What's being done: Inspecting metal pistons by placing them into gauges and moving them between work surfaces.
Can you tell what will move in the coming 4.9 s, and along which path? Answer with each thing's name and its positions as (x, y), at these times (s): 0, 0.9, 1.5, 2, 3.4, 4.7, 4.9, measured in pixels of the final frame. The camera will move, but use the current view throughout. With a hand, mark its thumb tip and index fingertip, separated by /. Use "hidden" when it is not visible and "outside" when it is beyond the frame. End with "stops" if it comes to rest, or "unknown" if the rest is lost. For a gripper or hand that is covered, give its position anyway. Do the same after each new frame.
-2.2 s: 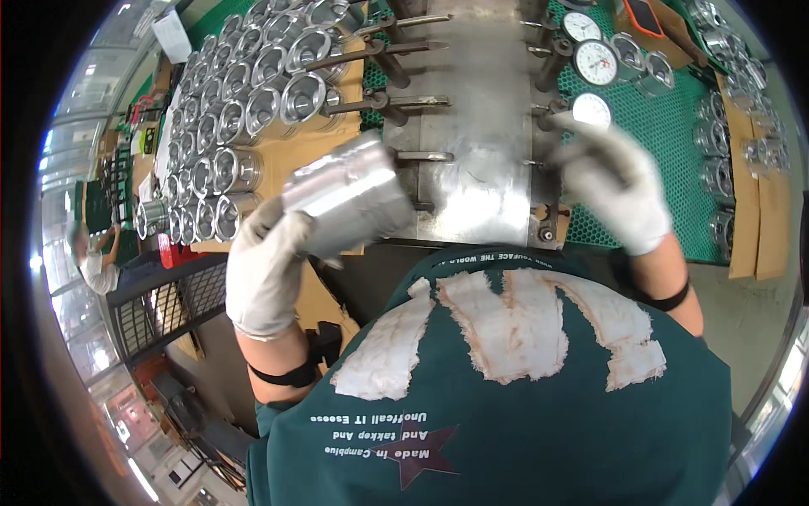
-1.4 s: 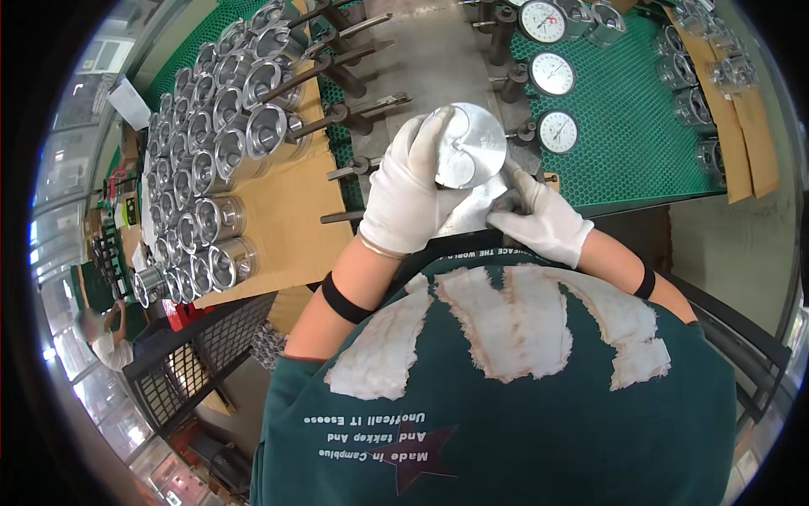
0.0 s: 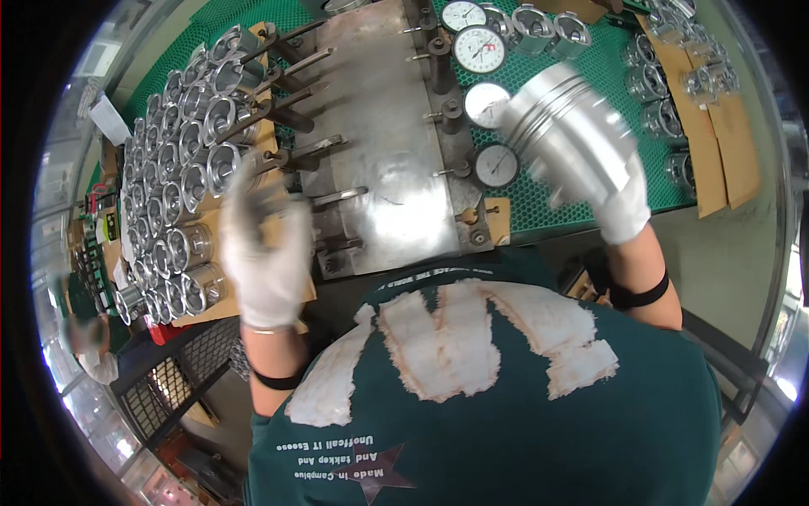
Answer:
silver metal piston: (569, 133) (604, 52) stops
silver metal piston: (202, 288) (220, 292) (394, 233) (408, 191) (513, 163) (614, 78) (614, 78)
silver metal piston: (188, 248) (188, 248) (188, 248) (188, 248) (188, 248) (399, 242) (413, 196)
left hand: (292, 217)/(253, 166) (217, 279)/(207, 300) (346, 304)/(350, 279) (410, 224)/(388, 156) (293, 215)/(272, 164) (337, 278)/(333, 245) (376, 252)/(353, 191)
right hand: (585, 142)/(569, 104) (615, 62)/(605, 53) (417, 268)/(392, 162) (440, 256)/(445, 194) (546, 166)/(523, 138) (405, 301)/(363, 190) (413, 247)/(381, 168)

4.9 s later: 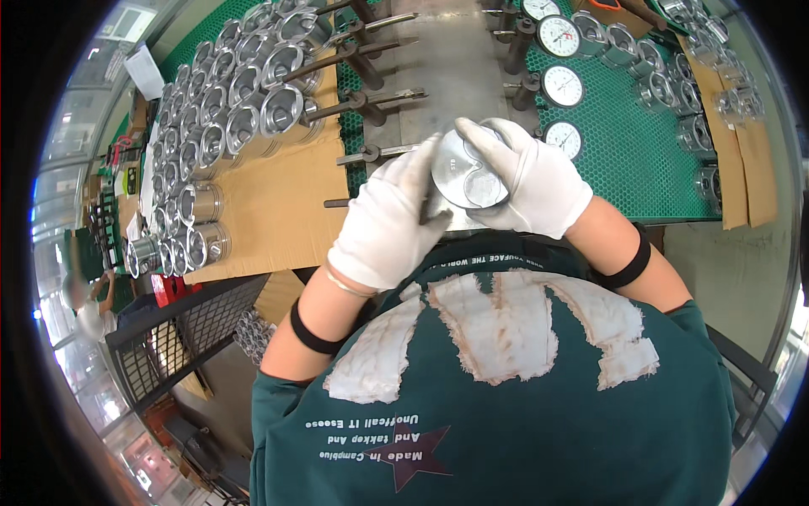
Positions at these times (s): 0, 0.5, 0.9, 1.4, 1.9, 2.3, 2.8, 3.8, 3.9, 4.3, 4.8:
silver metal piston: (470, 168) (477, 137) (475, 135) (510, 174) (637, 88) (628, 74) stops
silver metal piston: (288, 113) (288, 113) (288, 113) (288, 113) (288, 113) (285, 135) (288, 226) (491, 164) (495, 162) (473, 149) (472, 135)
silver metal piston: (288, 67) (288, 67) (288, 67) (288, 67) (288, 67) (280, 87) (283, 165) stops
silver metal piston: (247, 85) (247, 85) (247, 85) (247, 85) (238, 100) (233, 111) (243, 173) stops
left hand: (438, 210)/(427, 142) (479, 177)/(456, 98) (477, 172)/(454, 95) (476, 180)/(472, 136) (278, 120)/(265, 88) (266, 139)/(259, 114) (274, 228)/(260, 178) (475, 199)/(466, 121) (478, 197)/(467, 126) (473, 187)/(452, 111) (468, 174)/(451, 97)
right hand: (477, 209)/(462, 122) (492, 212)/(504, 162) (491, 211)/(503, 159) (541, 187)/(533, 127) (638, 104)/(631, 111) (628, 86)/(616, 87) (656, 91)/(653, 84) (508, 185)/(492, 114) (519, 201)/(516, 128) (489, 218)/(497, 164) (484, 208)/(499, 154)

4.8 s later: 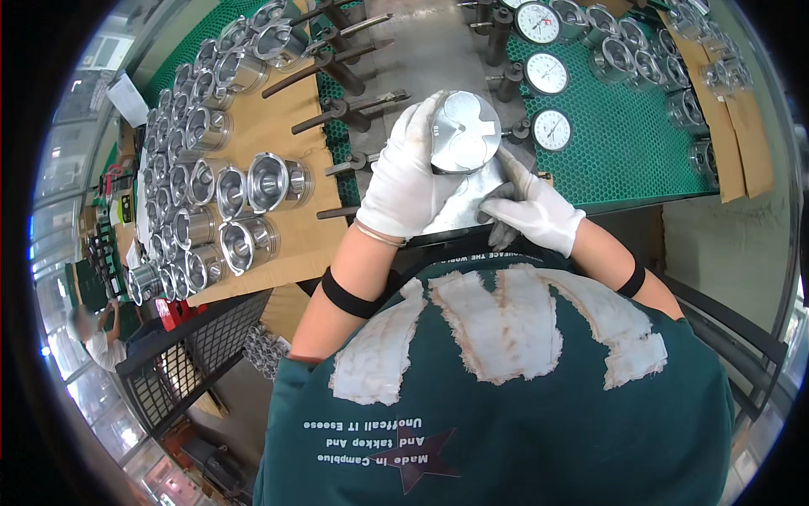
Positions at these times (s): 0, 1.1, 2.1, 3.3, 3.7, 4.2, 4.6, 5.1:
silver metal piston: (464, 132) (628, 100) (583, 49) stops
silver metal piston: (248, 243) hidden (380, 207) (463, 134) (462, 131) (493, 170) (616, 80) (550, 52)
silver metal piston: (277, 182) (277, 182) (277, 182) (277, 182) (277, 182) (277, 182) (274, 181) (270, 233)
left hand: (464, 171)/(439, 95) (307, 195)/(274, 149) (326, 248)/(336, 230) (463, 171)/(438, 94) (461, 167)/(435, 92) (456, 181)/(450, 126) (281, 206)/(260, 188) (273, 245)/(257, 247)
right hand: (483, 205)/(493, 149) (635, 106)/(620, 82) (495, 212)/(472, 104) (486, 207)/(493, 153) (485, 205)/(494, 151) (512, 192)/(515, 121) (627, 93)/(617, 91) (555, 50)/(544, 54)

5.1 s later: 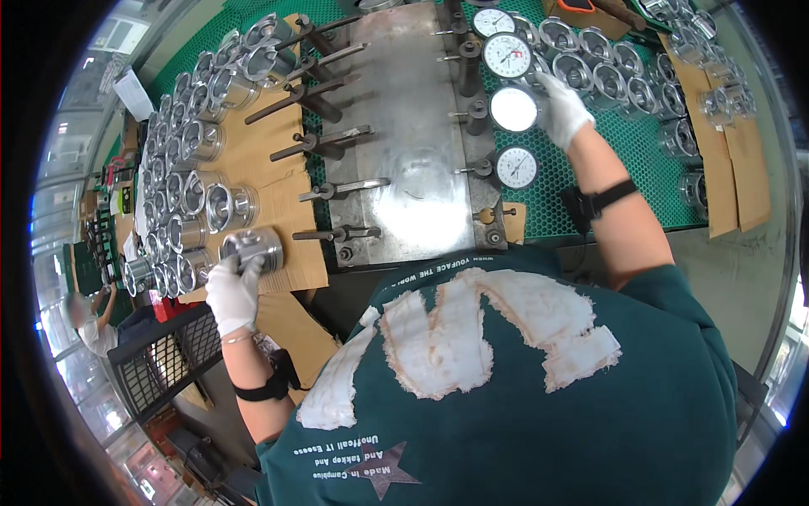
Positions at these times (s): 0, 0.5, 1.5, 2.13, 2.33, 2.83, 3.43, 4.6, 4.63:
silver metal piston: (253, 250) (383, 271) (420, 171) (419, 170) (429, 209) (650, 139) (633, 140) stops
silver metal piston: (229, 206) (229, 206) (229, 206) (229, 206) (229, 206) (229, 209) (261, 241) (424, 171) (425, 171)
left hand: (255, 261)/(242, 262) (338, 269)/(337, 238) (424, 206)/(409, 132) (421, 199)/(407, 131) (415, 208)/(407, 154) (229, 233)/(216, 212) (231, 247)/(242, 239) (434, 204)/(408, 133) (434, 204)/(407, 133)
right hand: (539, 76)/(529, 78) (425, 310)/(396, 178) (447, 245)/(463, 189) (446, 244)/(466, 184) (456, 244)/(471, 177) (651, 145)/(640, 146) (571, 134)/(582, 99) (449, 244)/(465, 187) (449, 244)/(464, 188)

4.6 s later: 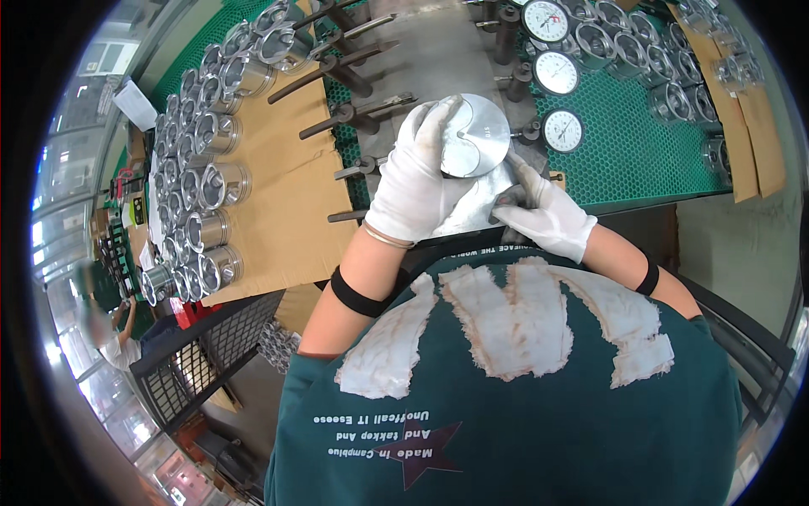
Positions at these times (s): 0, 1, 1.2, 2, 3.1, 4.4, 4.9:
silver metal piston: (475, 135) (518, 175) (645, 120) (657, 111) hidden (643, 90) (643, 90)
silver metal piston: (224, 185) (224, 185) (224, 185) (236, 165) (455, 192) (472, 133) (472, 132)
silver metal piston: (217, 132) (217, 132) (217, 132) (220, 129) (270, 172) stops
silver metal piston: hidden hidden (165, 158) (184, 156) (230, 183) stops
left hand: (482, 171)/(453, 97) (473, 213)/(467, 140) (326, 138)/(302, 97) (226, 165)/(218, 141) (444, 230)/(428, 140) (478, 168)/(448, 96) (479, 167)/(449, 95)
right hand: (497, 214)/(505, 158) (542, 178)/(528, 120) (650, 140)/(641, 116) (667, 101)/(657, 103) (519, 182)/(493, 94) (495, 210)/(504, 153) (496, 209)/(505, 150)

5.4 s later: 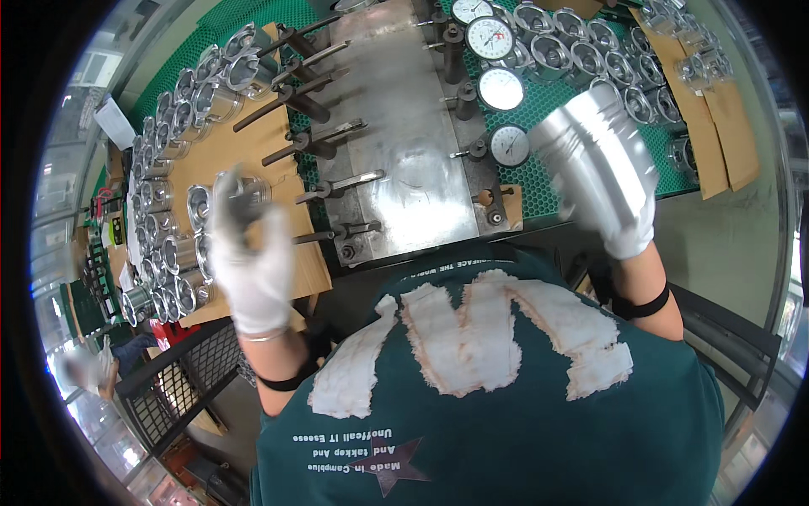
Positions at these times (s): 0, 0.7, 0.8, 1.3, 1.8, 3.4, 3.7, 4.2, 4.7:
silver metal piston: (594, 158) (563, 92) stops
silver metal piston: (218, 250) (215, 247) (231, 254) (374, 248) (417, 180) (560, 176) (562, 132) (527, 94) (527, 94)
silver metal piston: (245, 199) (245, 199) (245, 199) (245, 199) (245, 199) (245, 199) (240, 196) (239, 255) (409, 224)
left hand: (270, 215)/(244, 172) (236, 241)/(219, 244) (242, 237)/(225, 249) (345, 271)/(371, 248) (425, 215)/(400, 142) (357, 187)/(344, 140) (242, 221)/(227, 210) (236, 248)/(233, 250) (366, 242)/(374, 216)
right hand: (605, 157)/(586, 114) (578, 101)/(588, 97) (586, 98)/(599, 84) (411, 292)/(396, 155) (446, 222)/(438, 141) (577, 180)/(563, 142) (572, 143)/(565, 143) (555, 107)/(556, 97) (423, 269)/(407, 147)

